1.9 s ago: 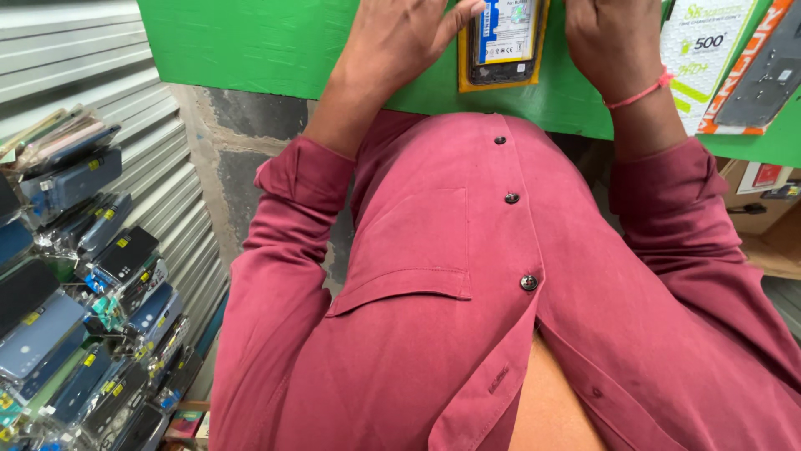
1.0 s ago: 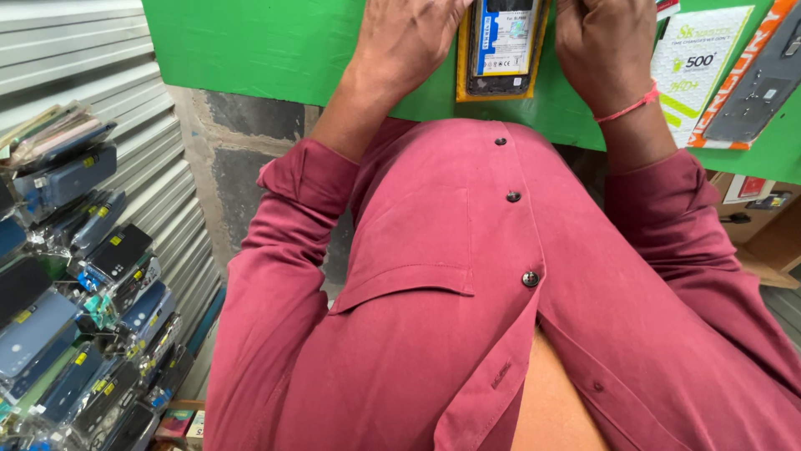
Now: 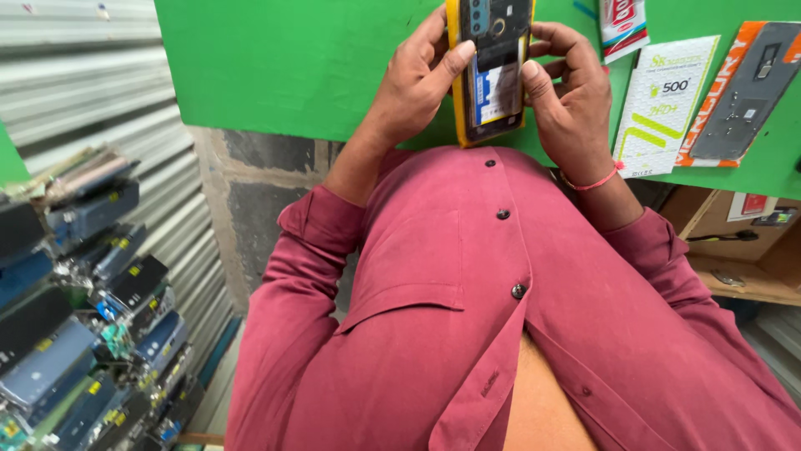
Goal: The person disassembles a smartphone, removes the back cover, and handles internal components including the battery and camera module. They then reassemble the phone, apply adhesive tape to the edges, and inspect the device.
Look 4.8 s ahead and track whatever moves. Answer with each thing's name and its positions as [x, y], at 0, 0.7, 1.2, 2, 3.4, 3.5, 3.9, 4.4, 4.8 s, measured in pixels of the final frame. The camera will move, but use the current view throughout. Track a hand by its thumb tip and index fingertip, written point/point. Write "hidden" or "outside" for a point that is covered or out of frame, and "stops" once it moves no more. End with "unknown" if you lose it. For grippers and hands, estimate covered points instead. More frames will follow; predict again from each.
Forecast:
black smartphone without back cover: [494, 63] [504, 70] [536, 62] [546, 126] [567, 111] [566, 114] [546, 46] [501, 45] [510, 64]
white and blue phone battery: [497, 85] [497, 98] [534, 97] [581, 114] [556, 96] [558, 102] [575, 36] [524, 51] [531, 78]
yellow Meetoo packet: [461, 78] [465, 65] [479, 64] [477, 136] stops
left hand: [469, 48]/[480, 12] [472, 53]/[487, 43] [456, 39]/[468, 33] [492, 125]/[488, 94] [497, 106]/[491, 67] [498, 112]/[490, 76] [482, 77]/outside [463, 35]/[479, 8] [492, 62]/[482, 19]
right hand: [523, 65]/[535, 29] [533, 65]/[541, 45] [570, 32]/[562, 10] [637, 82]/[568, 80] [594, 157]/[576, 99] [589, 148]/[578, 101] [575, 92]/[576, 62] [512, 146]/[529, 87] [590, 82]/[600, 59]

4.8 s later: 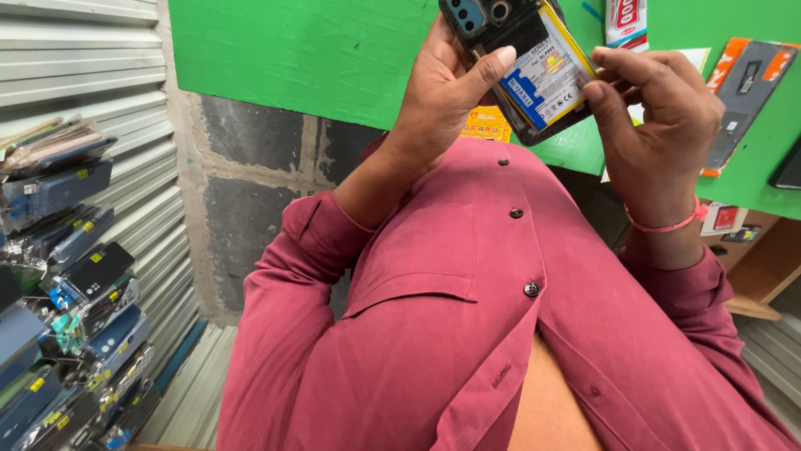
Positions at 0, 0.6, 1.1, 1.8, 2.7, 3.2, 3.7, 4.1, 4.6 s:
black smartphone without back cover: [522, 59] [527, 68] [523, 75] [529, 74] [533, 81] [536, 85] [526, 71] [510, 70] [521, 74]
white and blue phone battery: [542, 73] [543, 73] [534, 78] [533, 74] [536, 90] [538, 95] [527, 77] [514, 76] [525, 75]
left hand: [505, 54]/[498, 13] [492, 75]/[495, 22] [490, 88]/[498, 31] [507, 103]/[515, 30] [508, 79]/[526, 48] [519, 85]/[532, 50] [499, 62]/[517, 43] [491, 61]/[508, 35] [507, 55]/[517, 47]
right hand: [596, 82]/[607, 60] [561, 106]/[594, 58] [536, 136]/[578, 60] [516, 106]/[572, 64] [589, 65]/[583, 65] [565, 36]/[576, 62] [549, 85]/[565, 60] [550, 106]/[565, 70] [561, 98]/[566, 76]

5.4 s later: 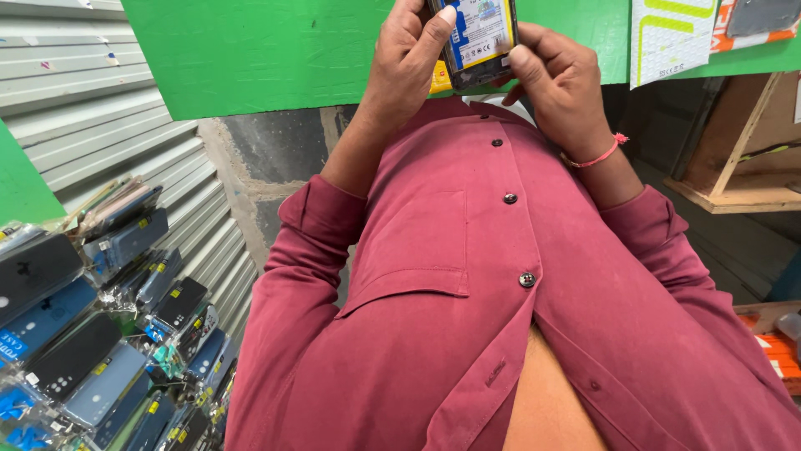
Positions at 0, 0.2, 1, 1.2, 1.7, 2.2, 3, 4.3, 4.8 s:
black smartphone without back cover: [477, 31] [475, 32] [473, 31] [475, 31] [491, 36] [497, 32] [494, 32] outside outside
white and blue phone battery: [481, 30] [478, 31] [476, 31] [478, 32] [494, 48] [498, 50] [497, 49] outside outside
left hand: [449, 12]/outside [446, 17]/outside [444, 12]/[460, 5] [448, 16]/[462, 4] [473, 36]/outside [481, 38]/outside [479, 33]/outside [438, 2]/outside outside
right hand: [514, 48]/[500, 25] [517, 45]/[497, 31] [502, 48]/[489, 41] [497, 46]/[485, 48] outside/[519, 12] outside/[528, 3] outside/[531, 11] outside unknown

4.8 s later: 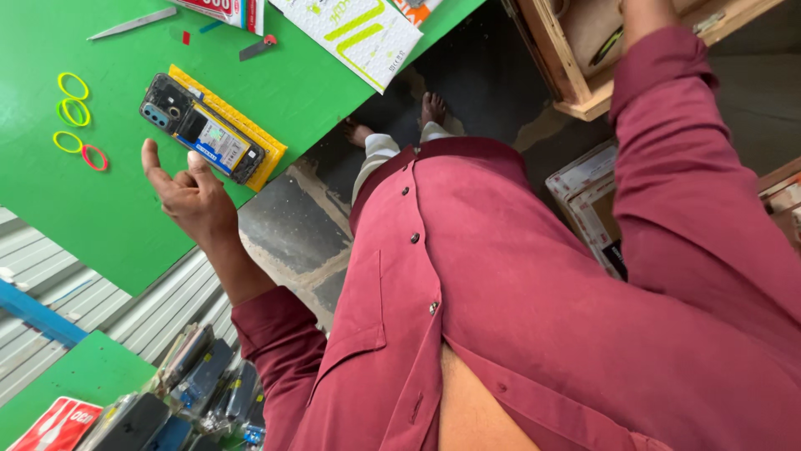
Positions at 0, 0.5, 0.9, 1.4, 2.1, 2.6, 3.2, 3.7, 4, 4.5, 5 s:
roll of masking tape: hidden hidden hidden [347, 131] [213, 192] [201, 214] [200, 196] [182, 200] [178, 199] [170, 196] [181, 187]
left hand: [194, 154]/[146, 144] [184, 144]/[155, 127] [194, 140]/[181, 119] [282, 175]/[265, 129] [160, 232]/[144, 189] [202, 248]/[215, 228] [227, 233]/[207, 226] [235, 211]/[203, 223] [235, 206]/[202, 216] [230, 201]/[198, 210] [229, 196]/[204, 200]

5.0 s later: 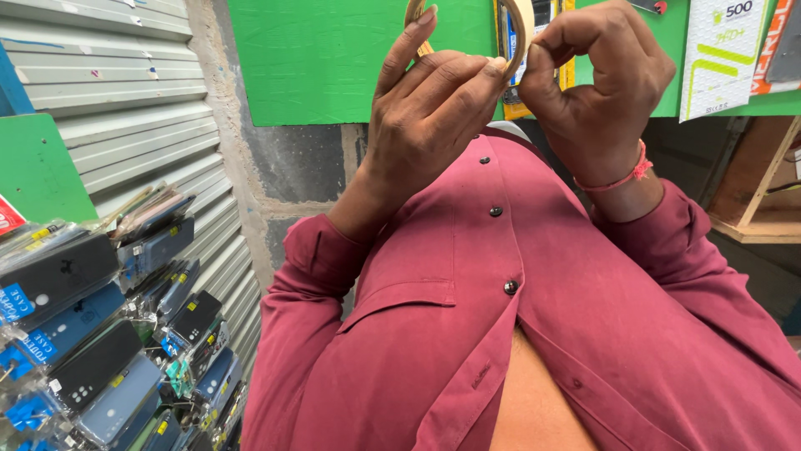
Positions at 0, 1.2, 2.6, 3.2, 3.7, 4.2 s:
roll of masking tape: [469, 33] [469, 31] [461, 29] [460, 30] [453, 30] [450, 31]
left hand: [501, 79]/[500, 64] [498, 84]/[490, 63] [488, 80]/[484, 60] [488, 80]/[483, 56] [484, 72]/[474, 49] [482, 72]/[473, 48]
right hand: [541, 46]/[553, 47] [513, 62]/[536, 41] [524, 38]/[547, 39] [522, 36]/[537, 41] [540, 40]/[539, 30] [517, 48]/[528, 58]

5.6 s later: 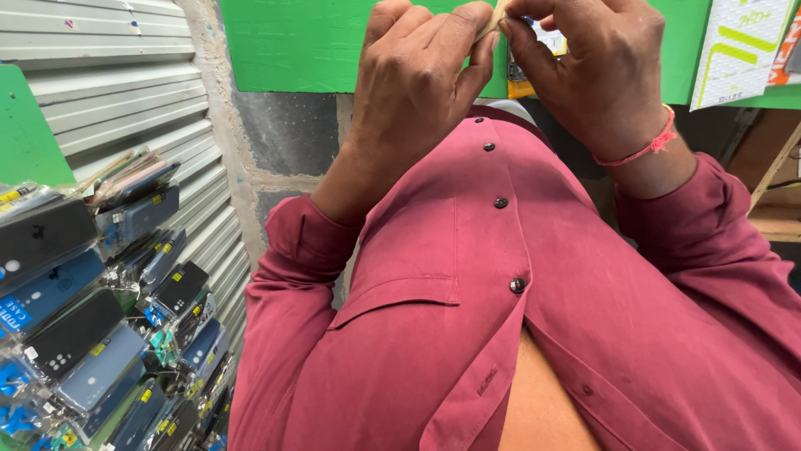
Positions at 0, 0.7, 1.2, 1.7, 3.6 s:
roll of masking tape: [488, 18] [489, 27] [387, 16] [365, 1] [365, 1]
small piece of masking tape: [503, 13] [497, 96] [582, 68] [559, 57] hidden
left hand: [487, 34]/[485, 13] [469, 43]/[461, 39] [421, 17]/[395, 11] [510, 55]/[543, 31] [511, 54]/[542, 30]
right hand: [522, 31]/[527, 18] [505, 86]/[525, 82] [595, 61]/[594, 67] [575, 50]/[563, 71] [595, 37]/[578, 62]

